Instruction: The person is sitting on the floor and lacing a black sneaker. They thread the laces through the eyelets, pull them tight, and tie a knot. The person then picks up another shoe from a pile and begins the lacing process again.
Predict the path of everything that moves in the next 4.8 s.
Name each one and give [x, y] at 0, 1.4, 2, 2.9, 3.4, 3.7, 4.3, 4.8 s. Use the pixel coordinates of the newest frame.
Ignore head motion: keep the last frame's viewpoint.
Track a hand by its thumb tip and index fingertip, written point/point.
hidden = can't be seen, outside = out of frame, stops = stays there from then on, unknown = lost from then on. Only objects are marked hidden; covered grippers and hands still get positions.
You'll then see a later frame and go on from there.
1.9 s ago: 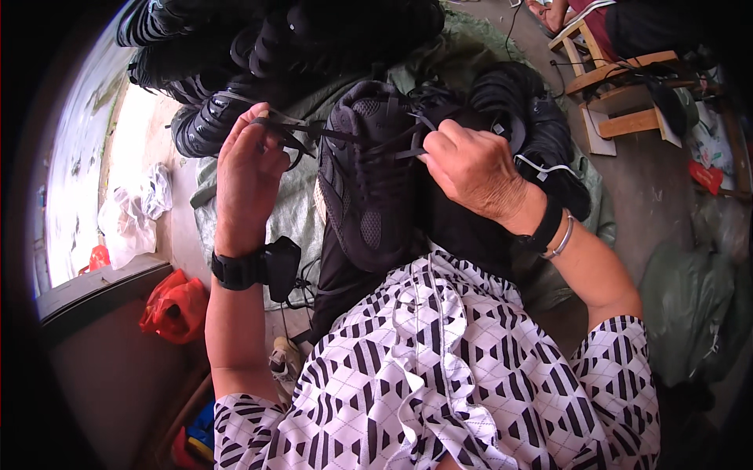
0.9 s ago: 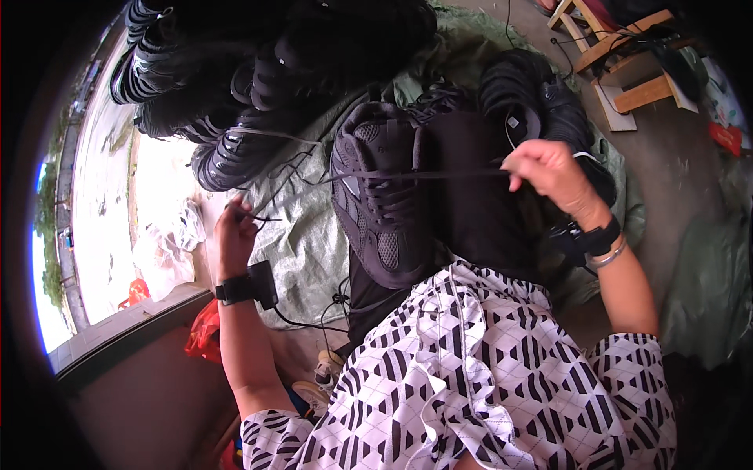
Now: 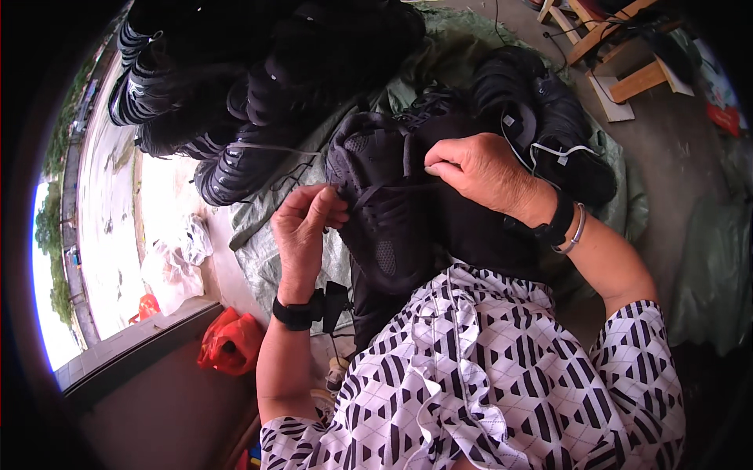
black shoelace: [379, 192] [378, 193] [376, 188] [375, 179] [363, 184] [358, 135] [366, 172] [372, 172]
left hand: [326, 189]/[335, 190] [345, 180]/[341, 192] [336, 183]/[340, 170] [351, 129]/[360, 148] [336, 133]/[357, 130] [372, 142]/[383, 122] [264, 174]/[286, 161] [208, 188]/[219, 170]
right hand: [434, 166]/[435, 164] [425, 164]/[433, 162] [429, 167]/[414, 157] [385, 133]/[383, 133] [348, 140]/[354, 159] unknown

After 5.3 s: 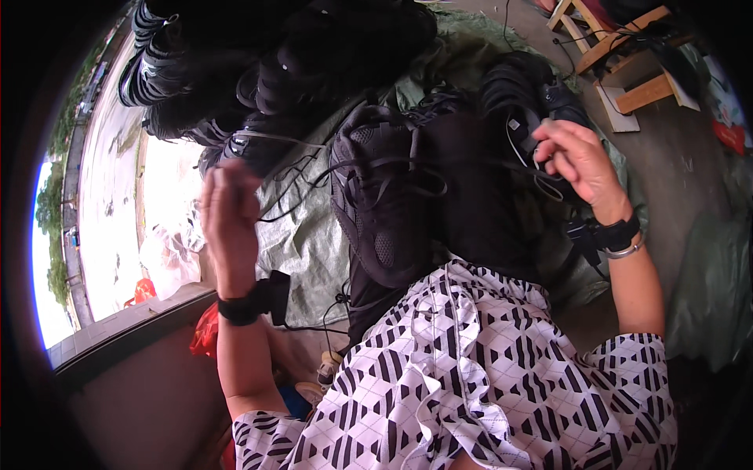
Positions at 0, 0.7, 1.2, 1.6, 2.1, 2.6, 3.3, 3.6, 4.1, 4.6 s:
black shoelace: [376, 168] [375, 176] [361, 179] [376, 181] [382, 179] [419, 155] [378, 184] stops
left hand: [223, 178]/[237, 162] [270, 174]/[287, 168] [170, 189]/[174, 174] [314, 163]/[329, 168] [322, 162]/[329, 158] [337, 169]/[345, 178] [343, 169]/[345, 186] [341, 161]/[344, 173] [343, 168]/[346, 178] [349, 167]/[350, 178]
right hand: [548, 124]/[536, 135] [432, 156]/[439, 156] [421, 158]/[425, 153] [428, 155]/[420, 145] [411, 154]/[423, 148] outside/[469, 1] [377, 149]/[381, 146] [371, 155]/[364, 152] stops

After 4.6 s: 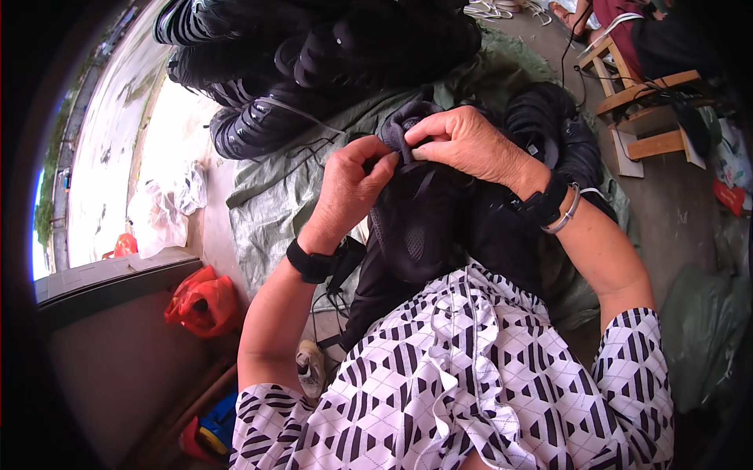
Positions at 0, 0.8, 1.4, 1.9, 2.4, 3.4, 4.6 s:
black sneaker upper: [419, 197] [421, 200] [420, 199] [423, 192] [406, 194] [366, 200] [403, 162]
black shoelace: [418, 181] [413, 179] [409, 179] [425, 169] [402, 181] [350, 186] hidden
left hand: [391, 156]/[388, 167] [395, 146]/[387, 165] [386, 152]/[384, 172] [395, 149]/[392, 169] [352, 158]/[358, 180] [311, 145]/[316, 126] [332, 155]/[339, 144]
right hand: [418, 152]/[405, 143] [416, 147]/[412, 146] [411, 148]/[402, 143] [540, 118]/[544, 117] [441, 172]/[455, 168] [420, 146]/[405, 146] [446, 81]/[431, 75]

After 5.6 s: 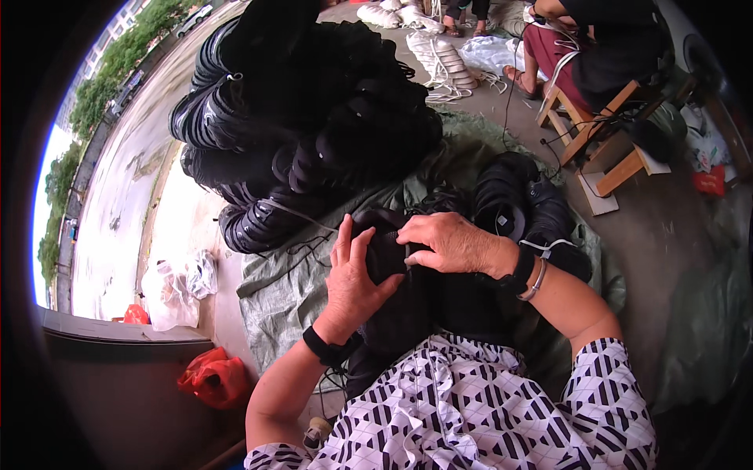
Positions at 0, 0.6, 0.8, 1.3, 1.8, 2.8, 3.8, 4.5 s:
black sneaker upper: [391, 282] [395, 276] [389, 269] [393, 271] [398, 268] [389, 268] stops
black shoelace: hidden hidden hidden [463, 213] [519, 140] [301, 285] [288, 278] [446, 311]
left hand: [395, 279]/[372, 230] [396, 290]/[378, 224] [394, 297]/[372, 229] [410, 294]/[372, 232] [409, 283]/[376, 223] [147, 272]/[160, 252] [239, 264]/[244, 248] [316, 338]/[325, 348]
right hand: [415, 259]/[405, 241] [467, 287]/[458, 268] [496, 239]/[489, 236] [471, 217]/[473, 219] [536, 94]/[530, 118] [397, 301]/[409, 291] [577, 88]/[572, 117] [674, 161]/[670, 170]

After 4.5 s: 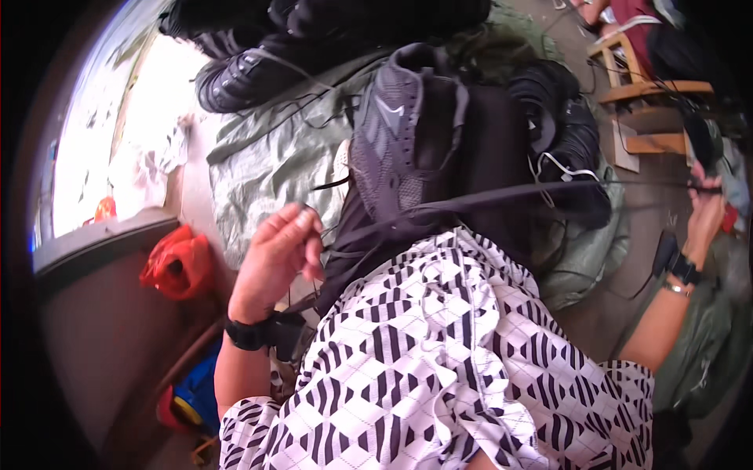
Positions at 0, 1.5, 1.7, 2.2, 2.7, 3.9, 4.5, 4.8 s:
black sneaker upper: [406, 139] [406, 139] [406, 139] [406, 139] [409, 143] [420, 148] [412, 149] [414, 149]
black shoelace: [471, 202] [480, 211] [483, 200] [435, 247] [422, 242] [453, 233] [449, 242] [439, 240]
left hand: [307, 212]/[317, 227] [461, 220]/[465, 214] [423, 214]/[417, 226] [437, 179]/[428, 192] [423, 118]/[406, 66] [432, 153]/[399, 73] [411, 146]/[376, 83] [403, 173]/[393, 111]
right hand: [717, 180]/[710, 182] [508, 200]/[513, 207] [555, 194]/[557, 186] [457, 203]/[434, 175] [438, 91]/[436, 80] [465, 127]/[456, 131] [468, 79]/[458, 77] [413, 93]/[403, 90]

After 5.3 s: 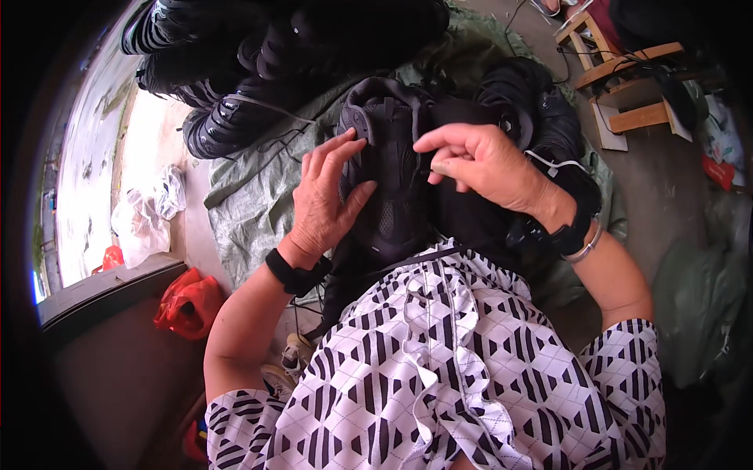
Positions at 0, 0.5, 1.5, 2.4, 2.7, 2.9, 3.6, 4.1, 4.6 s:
black sneaker upper: [386, 170] [388, 169] [395, 169] [401, 169] [401, 170] [400, 168] [385, 167] stops
black shoelace: [424, 256] [420, 257] [422, 253] [425, 256] [424, 258] [422, 258] [418, 256] [419, 255] [394, 181]
right hand: [438, 163]/[420, 154] [423, 185]/[419, 181] [419, 192]/[416, 188] [423, 184]/[427, 183] [416, 188]/[418, 184] [405, 185]/[405, 185] [407, 191]/[410, 189] [410, 191]/[407, 182] [594, 187]/[588, 186]

